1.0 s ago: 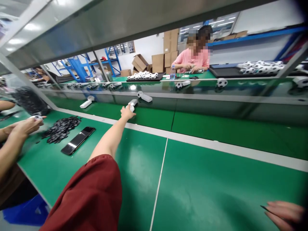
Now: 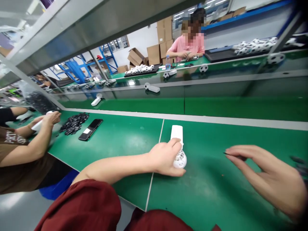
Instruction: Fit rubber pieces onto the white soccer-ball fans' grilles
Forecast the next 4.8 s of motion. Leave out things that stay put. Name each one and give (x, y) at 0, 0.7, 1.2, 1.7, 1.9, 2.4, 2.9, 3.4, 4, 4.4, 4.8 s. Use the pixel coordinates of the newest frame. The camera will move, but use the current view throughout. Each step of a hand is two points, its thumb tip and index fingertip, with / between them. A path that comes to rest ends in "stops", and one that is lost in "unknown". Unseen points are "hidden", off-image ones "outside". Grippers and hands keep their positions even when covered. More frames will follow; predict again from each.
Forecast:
white soccer-ball handheld fan: (178, 149) (229, 159) (242, 157) (236, 152) (240, 152) (245, 156) (237, 147) (240, 147) (242, 148) (256, 154) (256, 155)
black pentagonal rubber piece: (228, 153) (234, 159) (220, 160) (217, 158) (219, 158) (215, 160) (208, 149) (207, 150) stops
black pentagonal rubber piece: hidden hidden hidden hidden hidden hidden (268, 147) (224, 158) (221, 157) stops
left hand: (183, 172)/(180, 149) (220, 167)/(207, 143) (225, 167)/(219, 140) (223, 165)/(220, 141) (223, 164)/(220, 142) (207, 155)/(222, 145) (202, 146)/(221, 140) (223, 166)/(223, 141) (222, 161)/(222, 142) (222, 162)/(222, 143) (224, 163)/(225, 143)

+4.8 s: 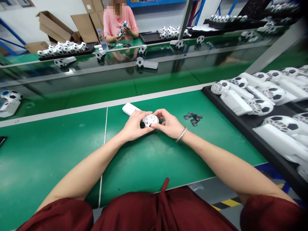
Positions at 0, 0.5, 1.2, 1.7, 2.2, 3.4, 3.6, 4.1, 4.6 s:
white soccer-ball handheld fan: (143, 117) (146, 116) (149, 118) (148, 118) (148, 117) (153, 117) (153, 117) (154, 118) (155, 120)
black pentagonal rubber piece: (151, 126) (148, 127) (145, 129) (145, 129) (146, 128) hidden hidden hidden hidden
black pentagonal rubber piece: hidden hidden (161, 123) (155, 128) (153, 127) (145, 126) stops
black pentagonal rubber piece: hidden hidden hidden hidden hidden hidden (182, 126) (163, 123) (156, 126)
left hand: (154, 129)/(153, 114) (152, 131)/(154, 115) (151, 135)/(156, 119) (154, 135)/(156, 119) (155, 131)/(155, 118) (150, 131)/(152, 117) (149, 131)/(152, 117) (147, 130)/(152, 117) (152, 132)/(151, 117)
right hand: (153, 124)/(155, 116) (186, 119)/(186, 118) (162, 125)/(160, 124) (155, 128)/(156, 128) (153, 128)/(156, 121) (182, 128)/(182, 124) (185, 128)/(185, 126) (163, 127)/(161, 124) (157, 129)/(157, 127)

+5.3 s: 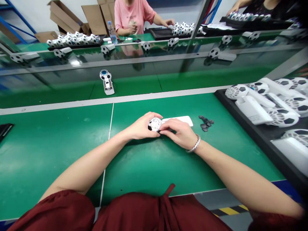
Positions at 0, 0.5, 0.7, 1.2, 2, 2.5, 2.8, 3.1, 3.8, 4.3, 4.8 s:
white soccer-ball handheld fan: (165, 124) (165, 124) (166, 124) (166, 125) (165, 124) (164, 124) (164, 123) (164, 123) (158, 118) stops
left hand: (160, 136)/(162, 119) (159, 133)/(163, 121) (159, 134)/(163, 121) (159, 134)/(163, 121) (160, 134)/(163, 121) (159, 134)/(162, 120) (160, 134)/(162, 120) (159, 133)/(163, 120) (151, 109)/(152, 110) (153, 114)/(150, 107) (154, 114)/(149, 108)
right hand: (161, 131)/(160, 131) (159, 130)/(164, 125) (159, 130)/(164, 125) (158, 130)/(163, 125) (159, 129)/(163, 125) (159, 129)/(163, 128) (159, 129)/(163, 128) (158, 129)/(163, 128) (163, 131)/(167, 118) (163, 130)/(167, 116) (163, 129)/(169, 118)

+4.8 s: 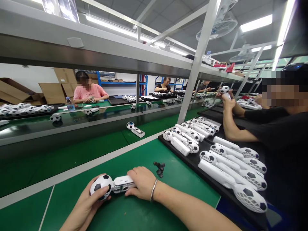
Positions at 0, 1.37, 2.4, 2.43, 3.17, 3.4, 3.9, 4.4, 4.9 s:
white soccer-ball handheld fan: (113, 185) (112, 182) (121, 137) stops
left hand: (109, 183)/(105, 175) (117, 181)/(120, 179) (149, 158)/(149, 148) (155, 163)/(156, 152) (133, 172)/(136, 165) (122, 182)/(125, 178) (122, 186)/(124, 183) (117, 182)/(116, 172) (3, 184)/outside
right hand: (124, 198)/(129, 178) (120, 193)/(122, 184) unknown

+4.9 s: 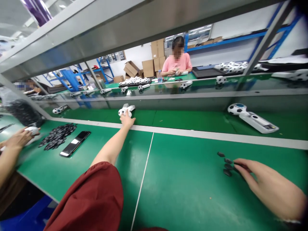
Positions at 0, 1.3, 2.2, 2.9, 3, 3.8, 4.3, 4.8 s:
white soccer-ball handheld fan: (126, 112) (172, 163) (184, 160) (200, 178) (201, 178) (203, 179) (202, 170) (203, 170)
black pentagonal rubber piece: hidden (227, 169) (226, 168) (218, 176) (214, 180) (205, 177) (192, 170) (193, 170)
black pentagonal rubber piece: hidden hidden hidden hidden hidden hidden (228, 169) (219, 175)
left hand: (135, 118)/(127, 110) (151, 171)/(163, 155) (189, 166)/(173, 150) (202, 182)/(200, 155) (204, 183)/(202, 154) (206, 181)/(203, 157) (185, 160)/(203, 156) (198, 182)/(205, 157)

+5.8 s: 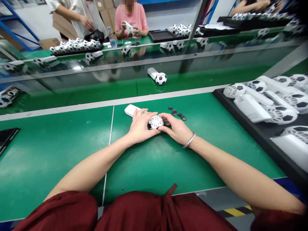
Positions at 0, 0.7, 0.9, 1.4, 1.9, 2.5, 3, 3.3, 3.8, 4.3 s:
white soccer-ball handheld fan: (147, 119) (148, 118) (150, 118) (150, 118) (152, 118) (152, 118) (154, 116) (154, 119) (156, 120) (157, 119)
black pentagonal rubber piece: (158, 128) (158, 128) (154, 131) (151, 131) (150, 131) (150, 131) (151, 130) (150, 131) hidden hidden
black pentagonal rubber piece: hidden hidden (172, 115) (169, 116) (165, 120) (159, 131) (160, 130) (158, 131) hidden hidden
left hand: (159, 131)/(157, 114) (160, 134)/(158, 115) (157, 134)/(161, 116) (156, 134)/(161, 121) (158, 136)/(161, 119) (160, 136)/(162, 122) (159, 134)/(163, 123) (158, 132)/(162, 123) (159, 130)/(161, 124) (156, 129)/(156, 119)
right hand: (159, 128)/(157, 118) (174, 112)/(175, 112) (173, 115)/(175, 115) (170, 117)/(171, 118) (167, 121)/(163, 118) (160, 131)/(161, 132) (159, 130)/(163, 130) (165, 114)/(164, 107) (173, 115)/(170, 114) (175, 112)/(172, 111)

